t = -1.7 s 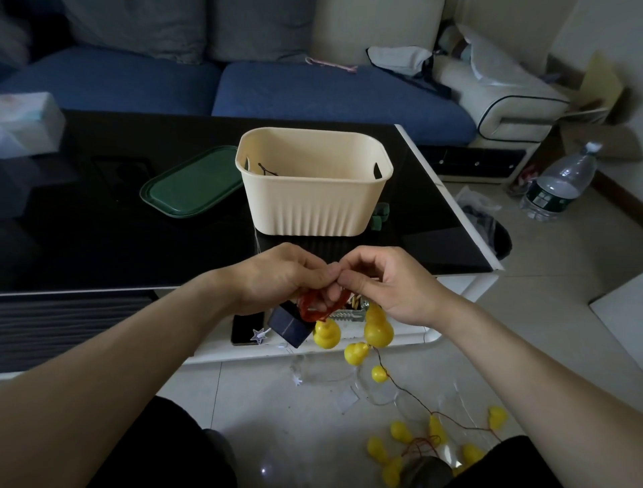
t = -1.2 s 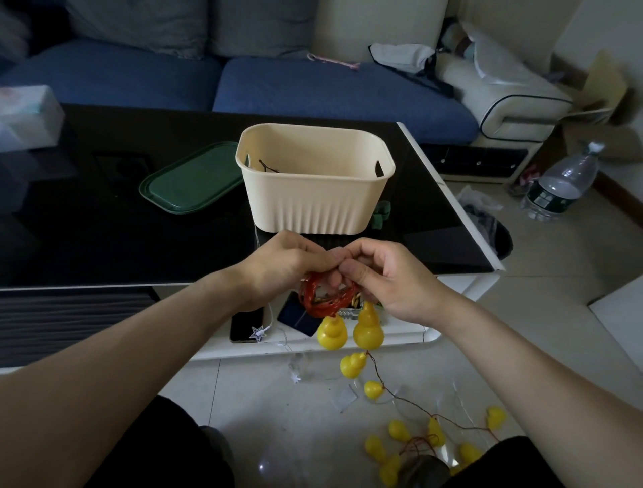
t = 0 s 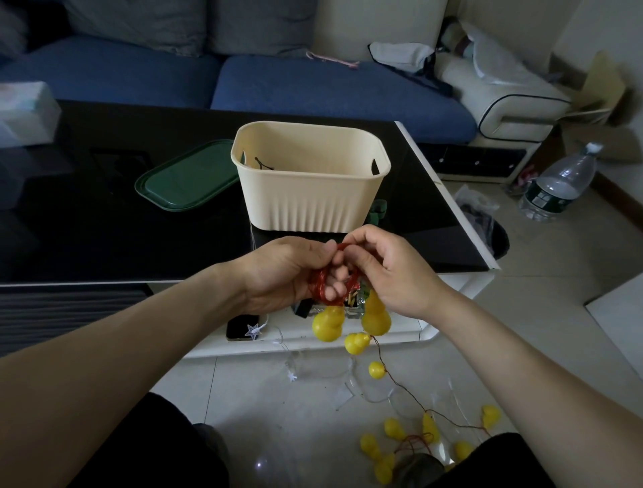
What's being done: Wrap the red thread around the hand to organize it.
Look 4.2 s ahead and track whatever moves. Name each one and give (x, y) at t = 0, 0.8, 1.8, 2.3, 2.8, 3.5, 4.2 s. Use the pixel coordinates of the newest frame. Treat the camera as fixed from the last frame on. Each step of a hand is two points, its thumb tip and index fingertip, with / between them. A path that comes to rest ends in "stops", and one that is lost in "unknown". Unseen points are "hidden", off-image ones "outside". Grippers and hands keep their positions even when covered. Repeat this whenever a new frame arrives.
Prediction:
red-wired string lights with yellow gourd bulbs: (334, 310) (324, 302) (326, 301) (329, 336) (325, 345) (327, 307) (351, 296)
left hand: (340, 248)/(343, 266) (323, 236)/(321, 244) (319, 238)/(329, 246) (348, 278)/(357, 302) (357, 291)/(349, 307) (322, 240)/(322, 256) (353, 234)/(356, 251)
right hand: (346, 246)/(337, 249) (348, 274)/(356, 281) (334, 301)/(335, 300) (338, 301)/(352, 282) (368, 298)/(373, 298) (402, 282)/(401, 293) (355, 310)/(352, 312)

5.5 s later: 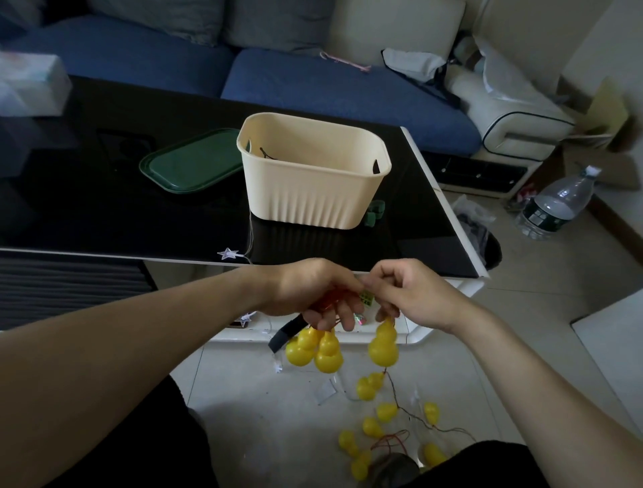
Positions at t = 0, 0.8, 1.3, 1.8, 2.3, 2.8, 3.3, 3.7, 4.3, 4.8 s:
red-wired string lights with yellow gourd bulbs: (321, 338) (312, 331) (315, 302) (299, 297) (291, 290) (300, 283) (324, 318) (324, 332) (305, 330) (298, 309)
left hand: (363, 291)/(358, 313) (344, 278)/(331, 294) (325, 237)/(318, 254) (321, 236)/(300, 253) (297, 228)/(288, 241) (292, 225)/(297, 234) (329, 242)/(340, 252) (356, 259)/(345, 302) (342, 270)/(327, 289) (317, 240)/(308, 261)
right hand: (358, 277)/(363, 293) (353, 290)/(352, 295) (338, 316)/(338, 283) (337, 315)/(329, 292) (341, 290)/(350, 312) (333, 285)/(354, 303) (315, 302)/(323, 312) (332, 287)/(344, 289) (344, 298)/(360, 307) (385, 268)/(392, 309)

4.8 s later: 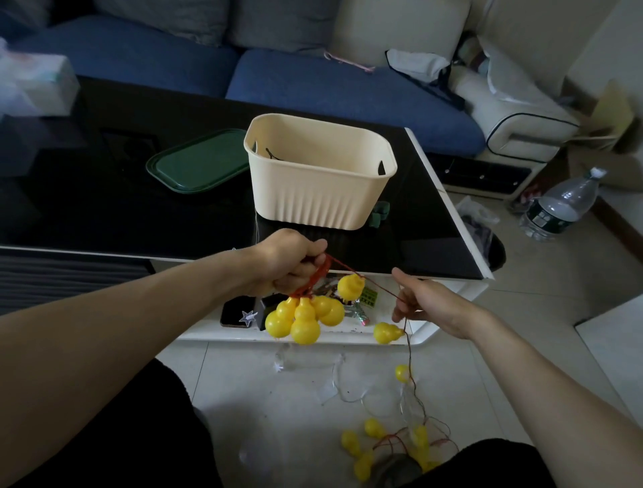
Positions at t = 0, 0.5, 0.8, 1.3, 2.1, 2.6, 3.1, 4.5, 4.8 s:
red-wired string lights with yellow gourd bulbs: (304, 309) (310, 300) (317, 307) (327, 313) (305, 342) (301, 301) (292, 318) (307, 309) (307, 310)
left hand: (323, 240)/(315, 262) (308, 236)/(310, 251) (328, 235)/(330, 253) (348, 248)/(350, 271) (366, 276)/(335, 301) (322, 230)/(309, 251) (327, 257)/(310, 277) (330, 241)/(312, 263) (330, 240)/(312, 262)
right hand: (391, 269)/(398, 309) (352, 294)/(360, 307) (325, 304)/(332, 311) (332, 292)/(334, 303) (338, 300)/(344, 299) (367, 293)/(373, 316) (378, 278)/(378, 281) (366, 348)/(363, 340) (363, 340)/(362, 348)

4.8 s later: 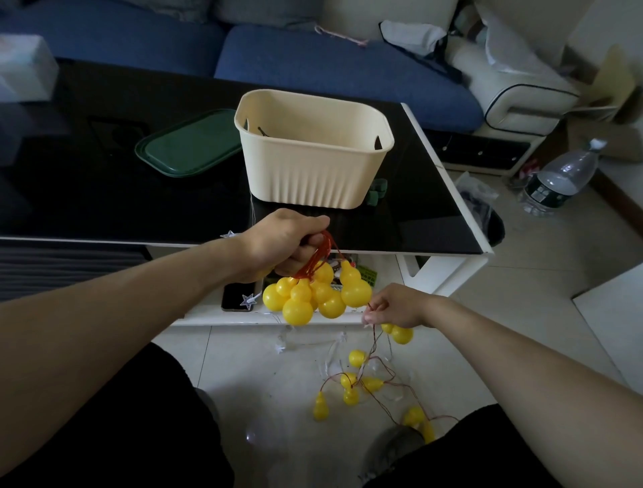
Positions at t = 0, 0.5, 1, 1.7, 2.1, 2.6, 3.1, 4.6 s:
red-wired string lights with yellow gourd bulbs: (306, 290) (298, 300) (282, 310) (321, 319) (350, 293) (352, 285) (355, 327) (342, 277)
left hand: (327, 218)/(309, 240) (331, 234)/(309, 256) (328, 260)/(306, 271) (365, 266)/(348, 284) (345, 223)/(342, 240) (371, 225)/(380, 244) (399, 254)/(385, 297) (354, 206)/(362, 217)
right hand: (364, 318)/(363, 326) (385, 322)/(387, 321) (413, 302)/(410, 311) (466, 232)/(439, 255) (409, 285)/(403, 302) (352, 292)/(349, 305) (364, 281)/(375, 267) (339, 273)/(348, 282)

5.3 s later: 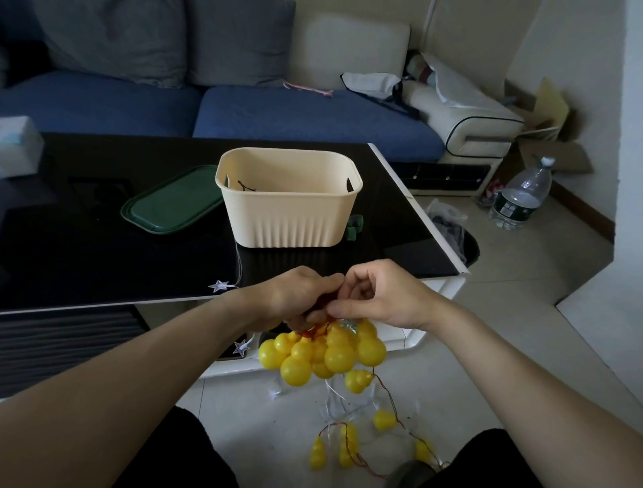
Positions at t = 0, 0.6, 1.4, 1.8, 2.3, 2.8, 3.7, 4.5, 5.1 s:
red-wired string lights with yellow gourd bulbs: (318, 346) (311, 344) (321, 348) (319, 356) (313, 362) (306, 356) (296, 319) (319, 292) (293, 313)
left hand: (346, 272)/(325, 314) (329, 305)/(324, 316) (340, 294)/(336, 316) (345, 292)/(344, 318) (343, 302)/(327, 324) (342, 289)/(313, 306) (300, 253)/(287, 269) (308, 233)/(326, 244) (300, 257)/(294, 275)
right hand: (327, 311)/(340, 302) (322, 322)/(325, 318) (341, 329)/(342, 321) (334, 332)/(342, 327) (334, 333)/(354, 334) (351, 285)/(359, 314) (402, 288)/(409, 310) (337, 343)/(342, 363) (359, 282)/(376, 312)

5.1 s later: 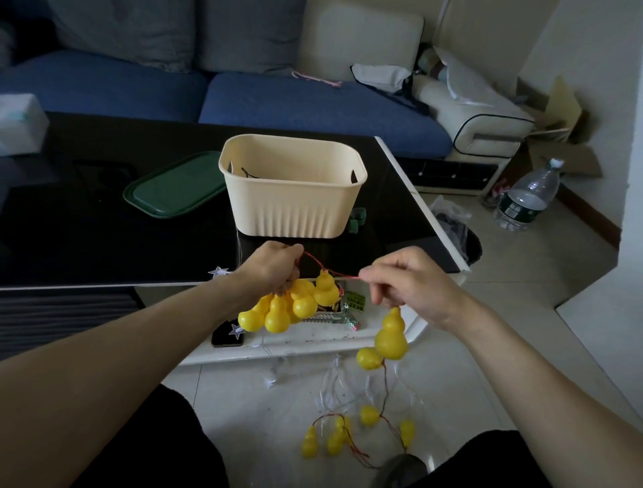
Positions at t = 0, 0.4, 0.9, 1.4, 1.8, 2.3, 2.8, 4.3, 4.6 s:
red-wired string lights with yellow gourd bulbs: (291, 302) (300, 302) (297, 299) (299, 309) (298, 313) (308, 321) (307, 338) (303, 302) (298, 294)
left hand: (300, 246)/(294, 265) (312, 252)/(307, 268) (313, 250)/(304, 269) (315, 259)/(310, 273) (313, 253)/(314, 261) (329, 260)/(332, 271) (349, 273)/(336, 309) (302, 236)/(296, 256) (279, 239)/(282, 252)
right hand: (358, 274)/(374, 304) (317, 333)/(340, 356) (322, 319)/(340, 347) (317, 300)/(322, 318) (319, 330)/(321, 330) (308, 305)/(321, 333) (319, 317)/(332, 297) (380, 267)/(394, 307) (370, 284)/(371, 298)

